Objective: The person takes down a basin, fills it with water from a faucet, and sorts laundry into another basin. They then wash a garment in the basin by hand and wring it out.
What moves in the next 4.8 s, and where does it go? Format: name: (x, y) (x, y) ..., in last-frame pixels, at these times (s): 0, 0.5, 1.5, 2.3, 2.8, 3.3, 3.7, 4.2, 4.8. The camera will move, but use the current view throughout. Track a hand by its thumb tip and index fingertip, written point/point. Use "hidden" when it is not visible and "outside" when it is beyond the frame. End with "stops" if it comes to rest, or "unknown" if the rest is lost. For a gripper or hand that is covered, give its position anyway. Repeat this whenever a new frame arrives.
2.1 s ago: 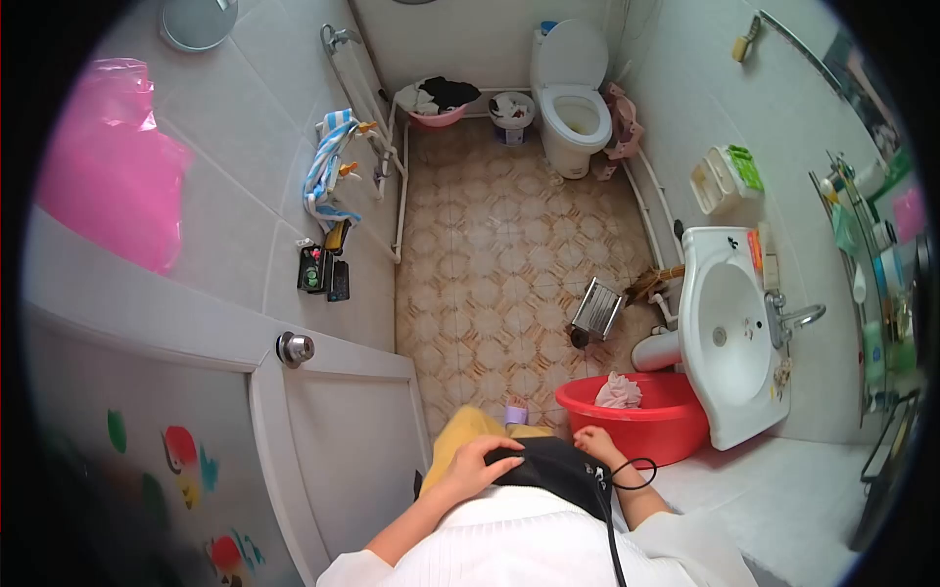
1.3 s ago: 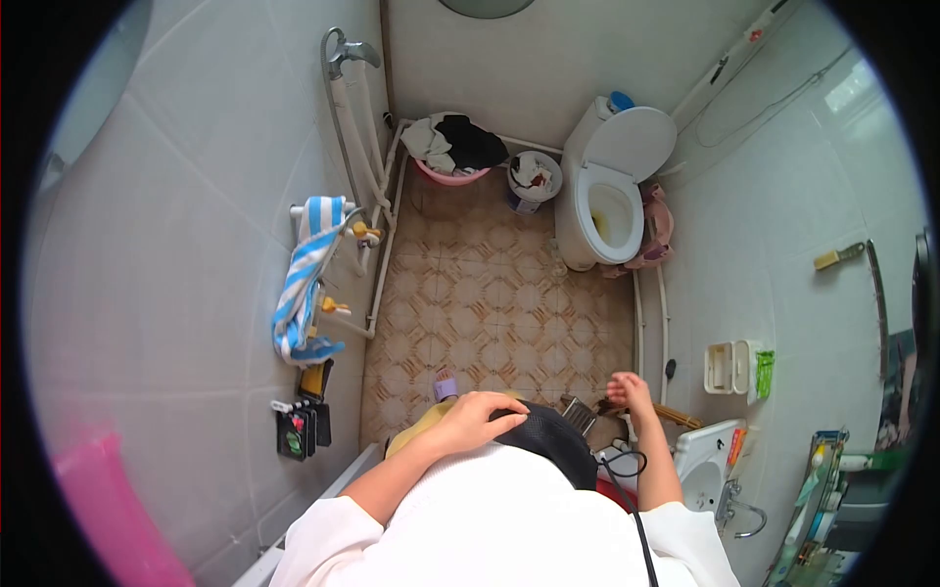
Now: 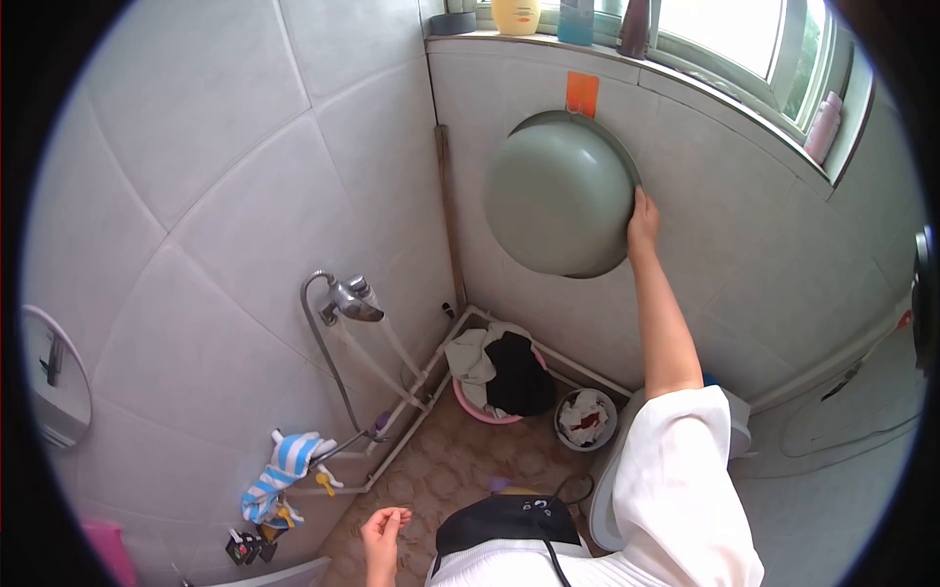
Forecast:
green plastic basin: (561, 195) (493, 266) (466, 394) (421, 502) outside outside outside outside outside
left hand: (396, 513)/(404, 513) (435, 539)/(443, 532) (504, 482)/(477, 448) (447, 567)/(437, 559) outside outside outside outside outside
right hand: (641, 189)/(632, 195) (563, 238)/(569, 249) (717, 417)/(726, 412) (730, 385)/(731, 391) (560, 470)/(565, 473) outside outside outside outside

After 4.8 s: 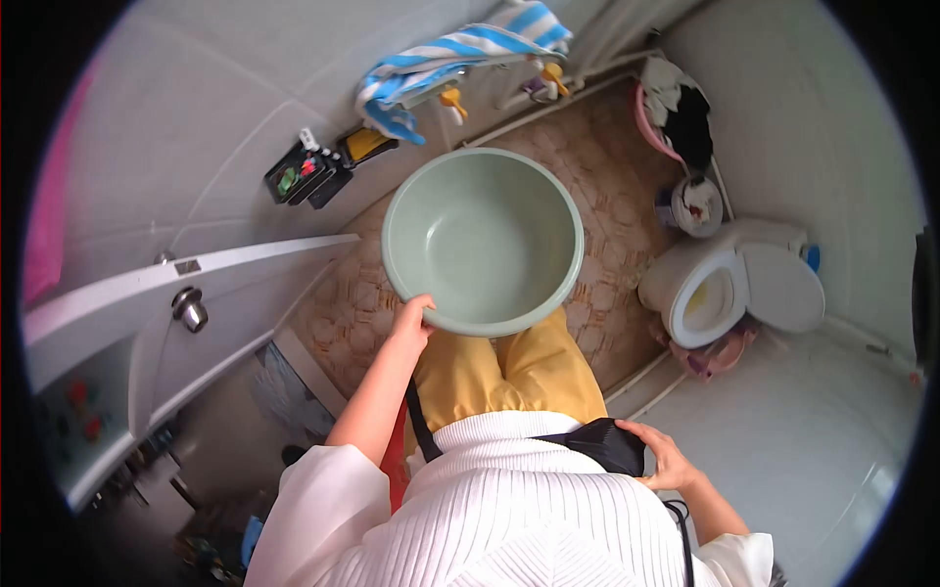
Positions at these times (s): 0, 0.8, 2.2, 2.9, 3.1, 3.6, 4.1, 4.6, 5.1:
green plastic basin: (483, 242) (585, 213) (533, 193) (498, 185) (503, 187) (527, 191) stops
small metal folding stool: (499, 388) (499, 388) (491, 365) (545, 316) (554, 312) (563, 306) stops
left hand: (432, 303)/(429, 293) (534, 274)/(516, 263) (500, 225)/(493, 217) (484, 235)/(475, 231) (486, 234)/(477, 230) (499, 215)/(496, 211) (496, 209)/(489, 205) (548, 302)/(557, 297) (546, 357)/(540, 351)
right hand: (624, 487)/(622, 424) (678, 454)/(665, 434) (571, 279)/(575, 278) (613, 274)/(614, 274) (625, 261)/(625, 263) (609, 231)/(609, 233) (617, 241)/(616, 243) (618, 241)/(615, 243) (623, 251)/(621, 254)

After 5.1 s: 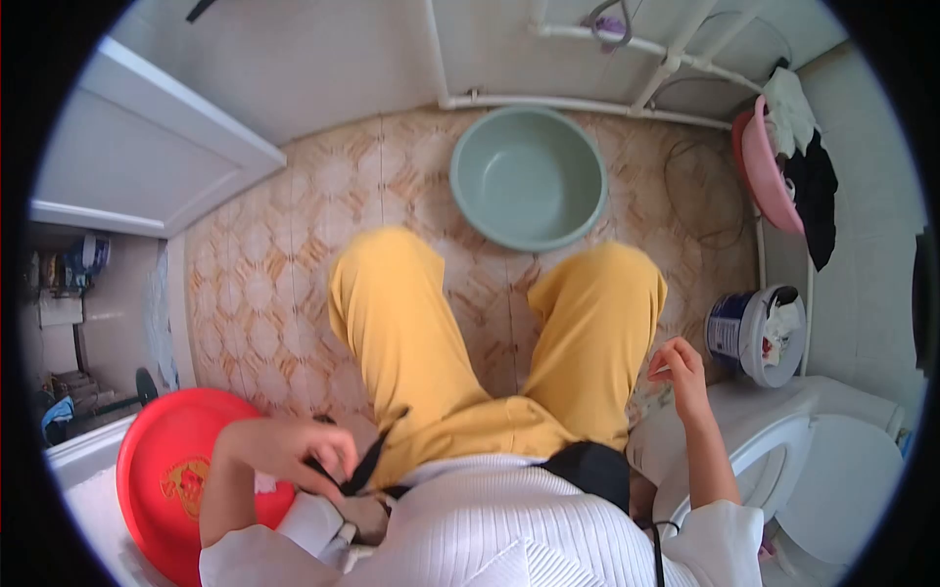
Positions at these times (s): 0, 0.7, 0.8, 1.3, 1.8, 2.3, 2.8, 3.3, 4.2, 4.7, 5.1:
left hand: (336, 503)/(342, 478) (515, 495)/(508, 487) (539, 499)/(529, 489) (553, 483)/(551, 486) (554, 502)/(558, 484) (525, 221)/(516, 221) (475, 198)/(460, 205) (477, 204)/(471, 208) (479, 202)/(472, 206) (486, 209)/(471, 198) (482, 211)/(469, 198)
right hand: (666, 349)/(658, 353) (559, 515)/(556, 482) (562, 513)/(562, 484) (558, 512)/(554, 499) (577, 503)/(571, 495) (734, 69)/(718, 82) unknown

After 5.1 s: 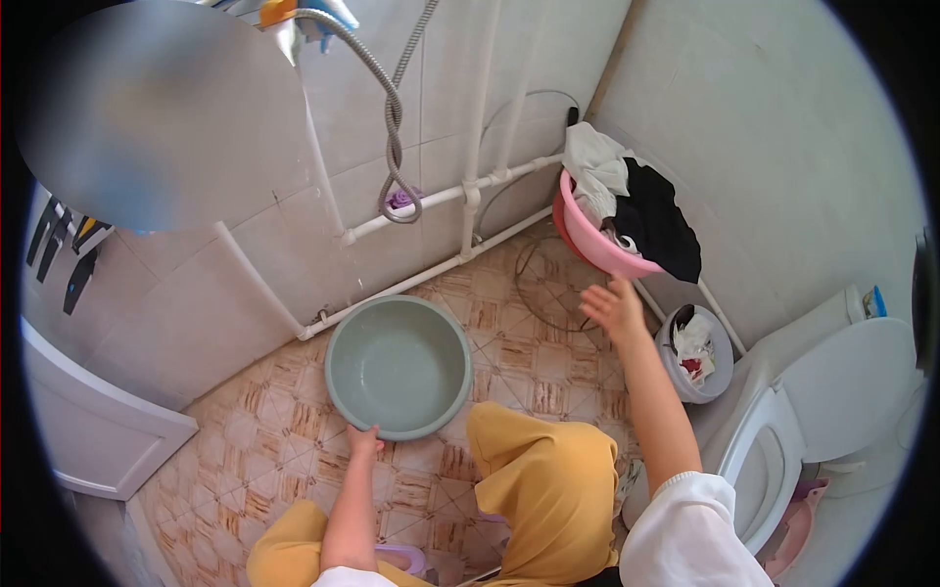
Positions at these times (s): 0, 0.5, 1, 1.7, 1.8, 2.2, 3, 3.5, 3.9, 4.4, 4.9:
pink plastic basin: (602, 235) (593, 235) (577, 396) (241, 536) (216, 547) (196, 573) outside outside (197, 576) (227, 501) (256, 462)
bundle of black and white clothes: (634, 201) (633, 204) (552, 302) (196, 572) (177, 572) (132, 574) hidden hidden hidden hidden outside
left hand: (376, 428)/(360, 419) (354, 412)/(334, 398) (413, 478)/(377, 392) (290, 536)/(301, 516) (252, 530)/(257, 516) unknown
right hand: (615, 276)/(606, 279) (631, 255)/(621, 256) (670, 409)/(660, 392) (366, 555)/(328, 519) (317, 553)/(288, 521) (225, 544)/(217, 523) (214, 567)/(209, 550) (218, 573)/(214, 559) (233, 553)/(232, 537) (274, 491)/(270, 469) (307, 475)/(307, 456)

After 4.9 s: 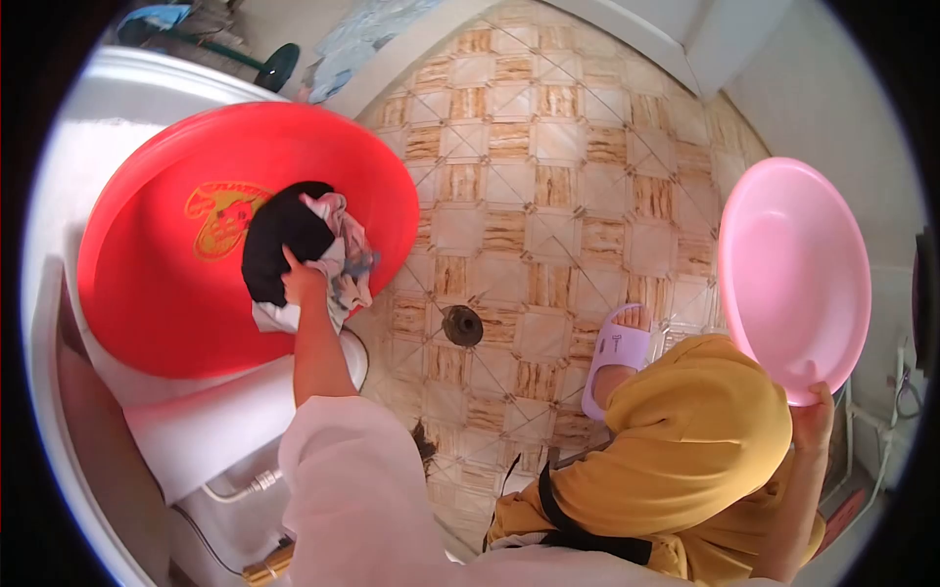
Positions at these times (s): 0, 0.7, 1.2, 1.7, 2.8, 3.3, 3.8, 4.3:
pink plastic basin: (795, 279) (816, 388) (841, 531) (828, 546) hidden hidden (803, 530) (803, 530)
bundle of black and white clothes: (305, 257) (311, 256) (327, 257) (344, 313) (299, 275) (296, 263) (303, 265) (292, 260)
left hand: (310, 266)/(280, 244) (337, 288)/(308, 270) (422, 267)/(420, 248) (490, 261)/(497, 236) (389, 288)/(364, 264) (324, 276)/(301, 266) (354, 311)/(335, 305) (263, 271)/(277, 263)
right hand: (813, 386)/(809, 360) (821, 489)/(824, 458) outside (799, 567)/(798, 551) (696, 289)/(680, 284) (649, 319)/(639, 321) (668, 345)/(658, 344) (657, 362)/(647, 364)

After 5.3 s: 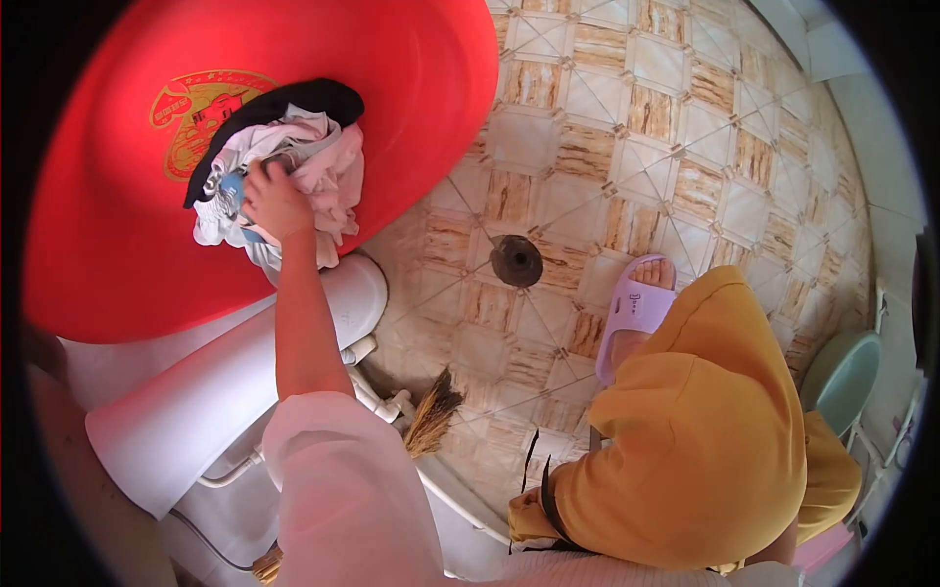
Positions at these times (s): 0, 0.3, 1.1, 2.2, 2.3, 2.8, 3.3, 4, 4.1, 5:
bundle of black and white clothes: (275, 173) (303, 174) (274, 173) (320, 172) (318, 172) (370, 254) (370, 254) (370, 254) (370, 254) (325, 156)
pale pink garment: (335, 188) (366, 172) (322, 186) (401, 171) (401, 174) (379, 211) hidden (863, 418) (835, 407) hidden
left hand: (292, 180)/(284, 169) (362, 199)/(372, 178) (266, 178)/(255, 162) (358, 159)/(334, 173) (366, 158)/(361, 172) (297, 176)/(305, 171) unknown
right hand: (755, 372)/(746, 366) (751, 376)/(742, 371) (741, 383)/(732, 381) unknown

